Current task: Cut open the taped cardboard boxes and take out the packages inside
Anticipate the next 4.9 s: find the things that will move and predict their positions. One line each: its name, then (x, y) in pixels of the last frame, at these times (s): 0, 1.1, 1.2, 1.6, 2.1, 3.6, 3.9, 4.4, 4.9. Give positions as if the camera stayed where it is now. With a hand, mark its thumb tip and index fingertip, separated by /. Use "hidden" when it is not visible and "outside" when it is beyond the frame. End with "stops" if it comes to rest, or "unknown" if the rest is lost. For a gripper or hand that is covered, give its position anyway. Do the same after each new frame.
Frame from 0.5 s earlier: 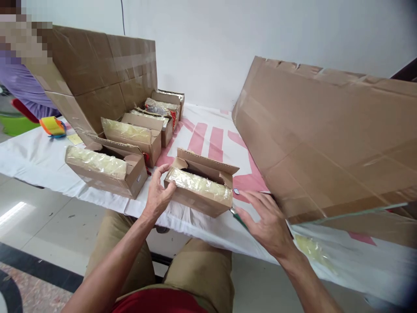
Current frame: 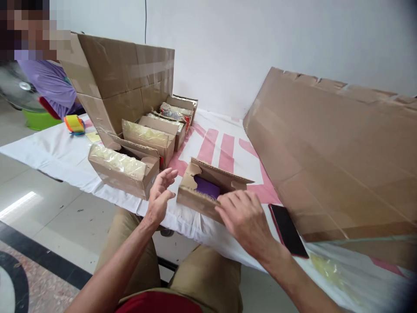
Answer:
small cardboard box with yellowish tape: (210, 191) (213, 191) (211, 191) (218, 194) (220, 192) (216, 156) stops
purple tissue pack: (207, 187) (207, 187) (207, 187) (200, 184) (197, 186) (204, 198) (217, 201) (133, 225) (113, 191)
left hand: (173, 192)/(172, 169) (189, 185)/(190, 184) (184, 187)/(182, 182) (186, 190)/(183, 179) (168, 194)/(173, 182) (194, 191)/(189, 184) (202, 193)/(200, 180) (115, 236)/(126, 201) (103, 200)/(106, 186)
right hand: (216, 206)/(218, 204) (233, 186)/(237, 178) (234, 186)/(236, 179) (212, 193)/(207, 185) (211, 191)/(210, 192) (223, 202)/(221, 192) (231, 202)/(230, 185) (151, 232)/(159, 202) (136, 203)/(141, 190)

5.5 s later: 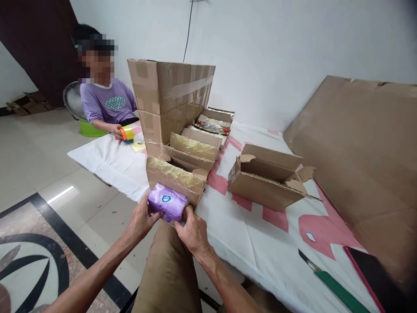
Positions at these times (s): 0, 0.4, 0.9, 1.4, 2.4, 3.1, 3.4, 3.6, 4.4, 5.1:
small cardboard box with yellowish tape: (268, 178) (268, 178) (268, 178) (268, 178) (270, 179) (278, 241) (273, 233) (271, 229) (241, 214) (213, 195)
purple tissue pack: (168, 203) (175, 192) (182, 184) (189, 172) (184, 165) stops
small cardboard box with yellowish tape: hidden hidden hidden hidden hidden (150, 165) (150, 165) (150, 165) (150, 165) (140, 157)
small cardboard box with yellowish tape: (177, 178) (184, 168) (191, 160) (197, 151) (198, 146) stops
small cardboard box with yellowish tape: (195, 148) (195, 148) (204, 136) (209, 130) stops
left hand: (160, 210)/(155, 194) (167, 200)/(163, 185) (175, 190)/(171, 177) (182, 177)/(178, 165) (187, 215)/(184, 197) (250, 260)/(220, 215) (241, 250)/(222, 218) (236, 249)/(217, 217) (206, 221)/(198, 201) (161, 168)/(164, 155)
right hand: (176, 219)/(180, 213) (181, 208)/(186, 200) (188, 197)/(193, 190) (192, 182)/(198, 179) (276, 189)/(270, 183) (278, 252)/(271, 244) unknown

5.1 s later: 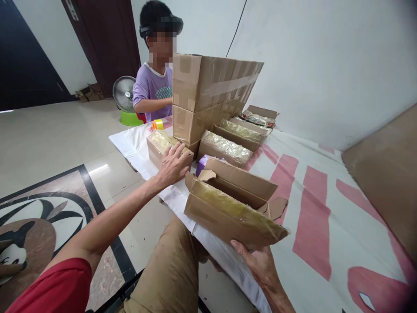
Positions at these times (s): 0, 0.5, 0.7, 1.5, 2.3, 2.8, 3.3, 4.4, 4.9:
small cardboard box with yellowish tape: (235, 207) (229, 204) (227, 205) (205, 176) (204, 178) stops
small cardboard box with yellowish tape: (167, 152) (147, 150) (148, 149) (148, 149) (149, 149) (137, 155) (133, 241) (290, 259) (292, 259)
left hand: (184, 166)/(189, 154) (161, 156)/(168, 148) (165, 183)/(168, 164) (181, 182)/(174, 173) (130, 136)/(122, 132) (118, 143)/(114, 142) (98, 237)/(101, 220) (208, 219)/(194, 198) (206, 202)/(184, 178)
right hand: (233, 238)/(239, 225) (229, 233)/(231, 226) (227, 234)/(229, 227) (206, 206)/(220, 190) (157, 199)/(161, 177) (142, 188)/(155, 165) (173, 291)/(179, 244) (303, 299)/(315, 297) (299, 296)/(309, 296)

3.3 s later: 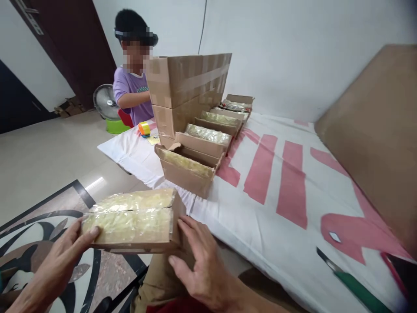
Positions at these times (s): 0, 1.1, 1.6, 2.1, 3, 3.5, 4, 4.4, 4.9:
small cardboard box with yellowish tape: (189, 167) (189, 167) (193, 167) (202, 157) (207, 149) stops
small cardboard box with yellowish tape: (136, 222) (274, 218) (276, 218) (275, 218) (279, 216) (257, 216) (266, 219) (263, 218) (258, 220)
green-handled knife: (352, 283) (352, 283) (352, 283) (352, 283) (352, 283) (352, 283) (356, 283) (304, 224) (247, 194)
left hand: (105, 227)/(105, 216) (201, 199)/(187, 185) (198, 187)/(176, 170) (208, 176)/(188, 162) (233, 199)/(226, 183) (223, 203)/(215, 190) (234, 198)/(225, 177) (229, 200)/(226, 179) (228, 202)/(226, 180)
right hand: (176, 257)/(175, 219) (286, 245)/(296, 243) (283, 244)/(293, 244) (283, 245)/(293, 246) (284, 244)/(292, 243) (291, 263)/(293, 247) (367, 298)/(356, 280) (315, 230)/(299, 221) (253, 197)/(251, 201)

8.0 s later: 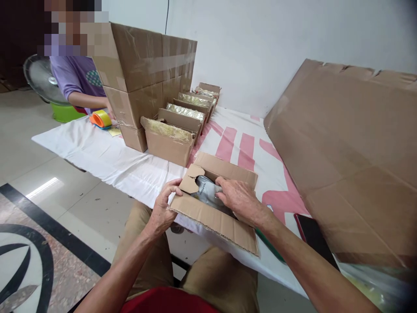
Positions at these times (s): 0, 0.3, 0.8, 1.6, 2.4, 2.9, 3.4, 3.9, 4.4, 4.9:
small cardboard box with yellowish tape: (217, 202) (220, 201) (231, 195) (231, 166) stops
white and brown snack pouch: (210, 192) (205, 198) (245, 186) (331, 214) (219, 222) hidden (161, 164) (164, 154) (168, 155) (168, 155)
left hand: (184, 200)/(180, 197) (187, 201)/(187, 195) (196, 195)/(198, 192) (200, 185)/(193, 169) (186, 213)/(162, 180) (132, 165)/(121, 124) (148, 169)/(146, 168) (152, 163)/(151, 160) (153, 165)/(149, 155) (211, 168)/(202, 153)
right hand: (220, 193)/(219, 191) (216, 198)/(214, 199) (258, 182)/(262, 189) (370, 216)/(390, 219) (243, 251)/(235, 217) (241, 187)/(262, 161) (175, 173)/(175, 166) (175, 166)/(177, 162) (178, 184)/(180, 171) (263, 188)/(269, 179)

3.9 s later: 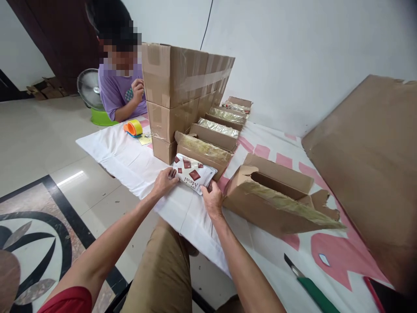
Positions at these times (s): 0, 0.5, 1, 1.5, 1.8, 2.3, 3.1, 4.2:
small cardboard box with yellowish tape: (279, 200) (279, 200) (277, 204) (272, 271) (270, 263) (271, 262) (259, 258) (183, 189)
white and brown snack pouch: (194, 173) (202, 178) stops
left hand: (178, 179)/(176, 176) (179, 182)/(176, 172) (253, 202)/(239, 179) (232, 274)/(224, 233) (229, 260)/(222, 235) (236, 256)/(222, 232) (220, 240)/(212, 216) (166, 201)/(149, 188)
right hand: (202, 186)/(204, 181) (208, 210)/(210, 195) (326, 242)/(330, 228) outside outside/(326, 295) (355, 253)/(330, 227) (290, 295)/(300, 258) (214, 223)/(221, 204)

